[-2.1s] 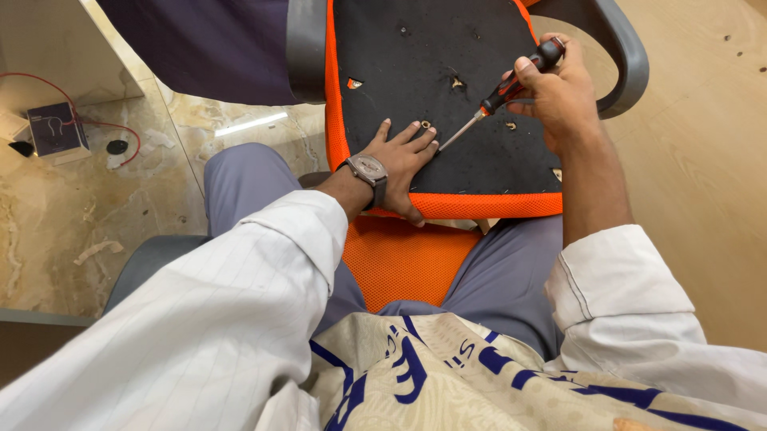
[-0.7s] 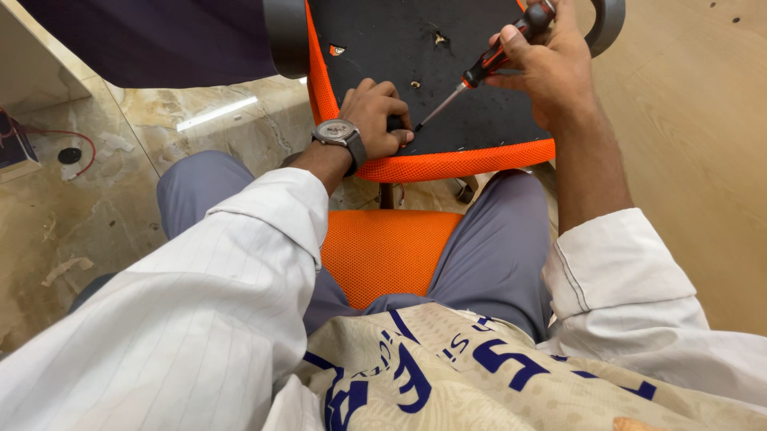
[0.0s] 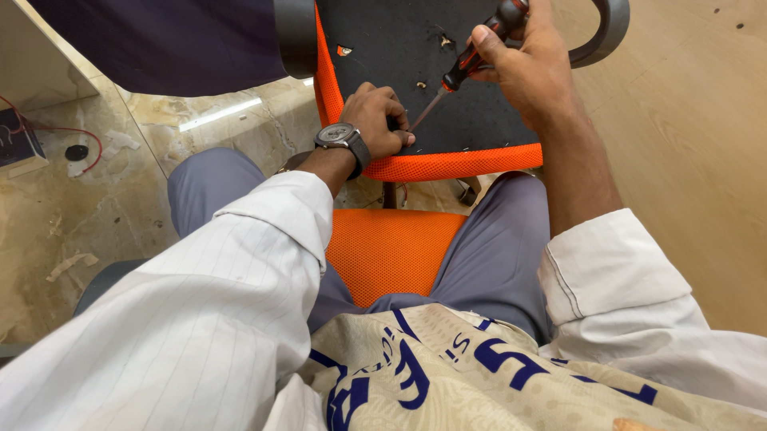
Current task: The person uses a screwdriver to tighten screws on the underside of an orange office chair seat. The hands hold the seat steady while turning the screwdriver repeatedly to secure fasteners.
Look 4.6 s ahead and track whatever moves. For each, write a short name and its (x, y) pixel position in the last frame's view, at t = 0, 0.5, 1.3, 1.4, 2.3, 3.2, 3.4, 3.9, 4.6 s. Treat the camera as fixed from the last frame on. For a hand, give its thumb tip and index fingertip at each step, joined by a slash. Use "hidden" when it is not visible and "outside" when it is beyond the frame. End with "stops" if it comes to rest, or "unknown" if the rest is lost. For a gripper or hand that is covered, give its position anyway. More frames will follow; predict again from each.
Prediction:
screwdriver with red and black handle: (465, 66) (460, 64) (444, 62) (447, 62) (446, 64) (455, 61) (457, 61) (457, 61) (464, 67)
left hand: (414, 142)/(404, 134) (416, 142)/(403, 136) (417, 144)/(403, 135) (416, 144)/(403, 137) (419, 134)/(413, 127) (425, 139)/(403, 134) (422, 129)/(408, 128) (422, 130)/(407, 132) (419, 135)/(415, 123)
right hand: (482, 34)/(501, 5) (478, 32)/(491, 2) (448, 28)/outside (452, 30)/outside (459, 34)/(465, 5) (474, 34)/outside (479, 36)/outside (476, 36)/(483, 5) (485, 46)/(496, 3)

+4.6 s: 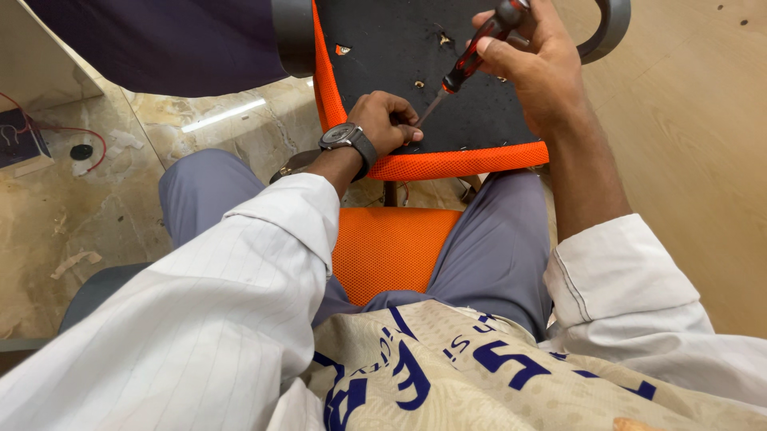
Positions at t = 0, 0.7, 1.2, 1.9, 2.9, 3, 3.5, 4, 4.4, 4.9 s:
screwdriver with red and black handle: (465, 66) (481, 73) (491, 85) (495, 86) (496, 90) (496, 88) (493, 88) (492, 85) stops
right hand: (487, 44)/(499, 0) (496, 62)/(514, 16) (517, 60)/(531, 28) (523, 64)/(545, 25) (530, 67)/(552, 29) (531, 68)/(566, 14) (523, 67)/(548, 23) (524, 52)/(537, 30) (527, 55)/(549, 25) (525, 48)/(546, 27)

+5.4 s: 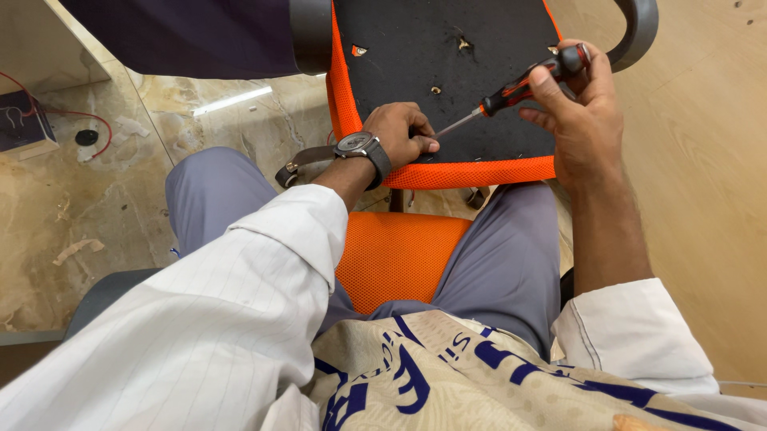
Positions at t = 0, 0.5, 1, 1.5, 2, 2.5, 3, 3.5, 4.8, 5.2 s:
left hand: (438, 147)/(432, 143) (439, 154)/(430, 143) (437, 151)/(432, 138) (444, 140)/(426, 143) (437, 146)/(433, 138) (434, 148)/(438, 136) (434, 149)/(436, 137) (432, 146)/(437, 135) (436, 150)/(438, 138) (438, 146)/(444, 131)
right hand: (539, 78)/(562, 49) (536, 76)/(564, 37) (539, 79)/(563, 40) (532, 77)/(561, 27) (559, 64)/(567, 32) (535, 66)/(567, 18) (542, 61)/(561, 35) (530, 71)/(568, 27) (549, 63)/(568, 34) (542, 74)/(582, 18)

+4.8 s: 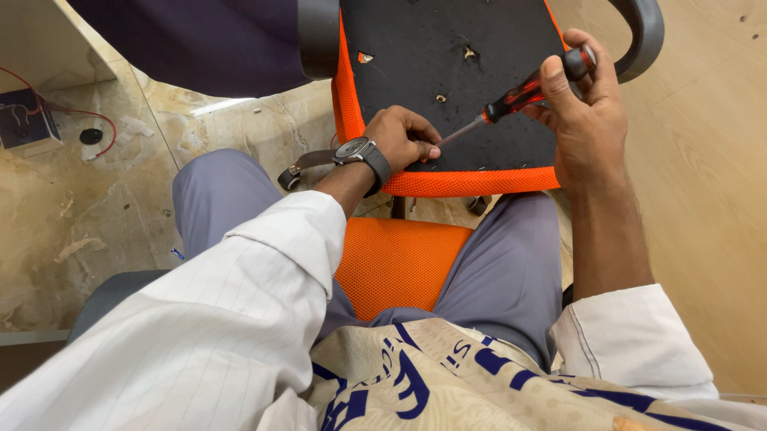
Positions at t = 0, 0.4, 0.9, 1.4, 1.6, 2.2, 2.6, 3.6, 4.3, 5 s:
right hand: (550, 69)/(569, 41) (543, 80)/(584, 26) (528, 81)/(577, 16) (523, 71)/(552, 39) (531, 80)/(574, 29) (533, 75)/(566, 38) (516, 94)/(542, 59) (515, 102)/(558, 42) (537, 78)/(579, 26) (535, 75)/(568, 39)

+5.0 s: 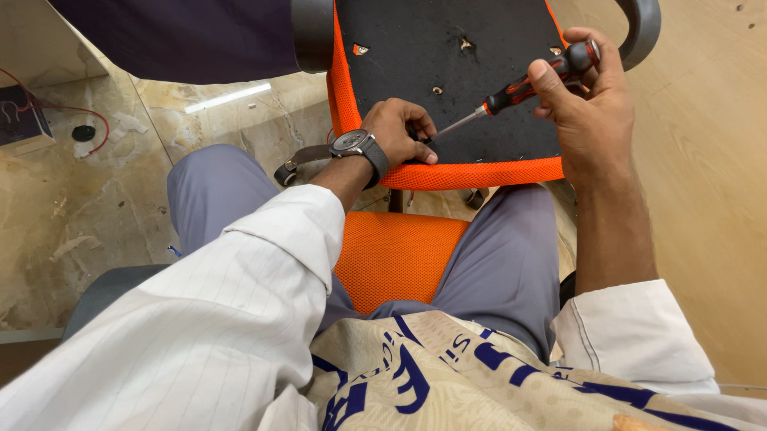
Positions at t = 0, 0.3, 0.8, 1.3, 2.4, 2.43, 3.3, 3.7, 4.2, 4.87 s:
right hand: (535, 68)/(569, 32) (537, 88)/(581, 22) (541, 80)/(578, 29) (528, 86)/(566, 38) (548, 68)/(572, 40) (545, 70)/(574, 34) (548, 74)/(581, 31) (545, 83)/(586, 31) (555, 57)/(578, 20) (559, 51)/(581, 12)

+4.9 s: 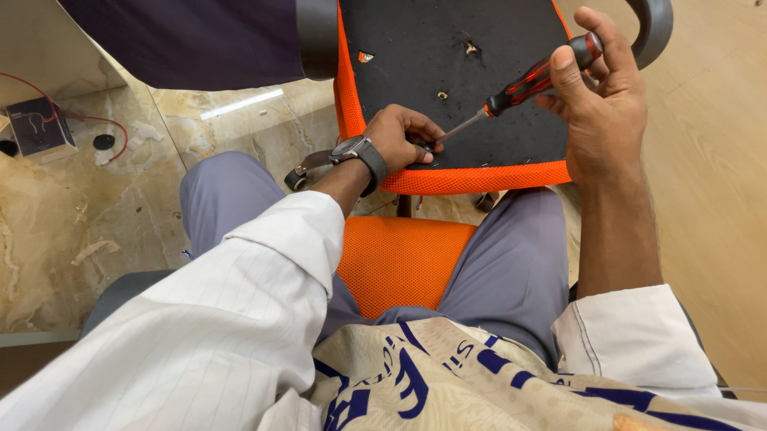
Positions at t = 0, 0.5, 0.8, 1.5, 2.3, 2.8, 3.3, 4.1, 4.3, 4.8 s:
right hand: (559, 54)/(581, 14) (561, 61)/(588, 15) (549, 61)/(577, 21) (569, 54)/(590, 19) (540, 73)/(583, 19) (525, 80)/(576, 26) (531, 75)/(557, 39) (515, 99)/(556, 51) (513, 104)/(545, 52) (514, 104)/(550, 48)

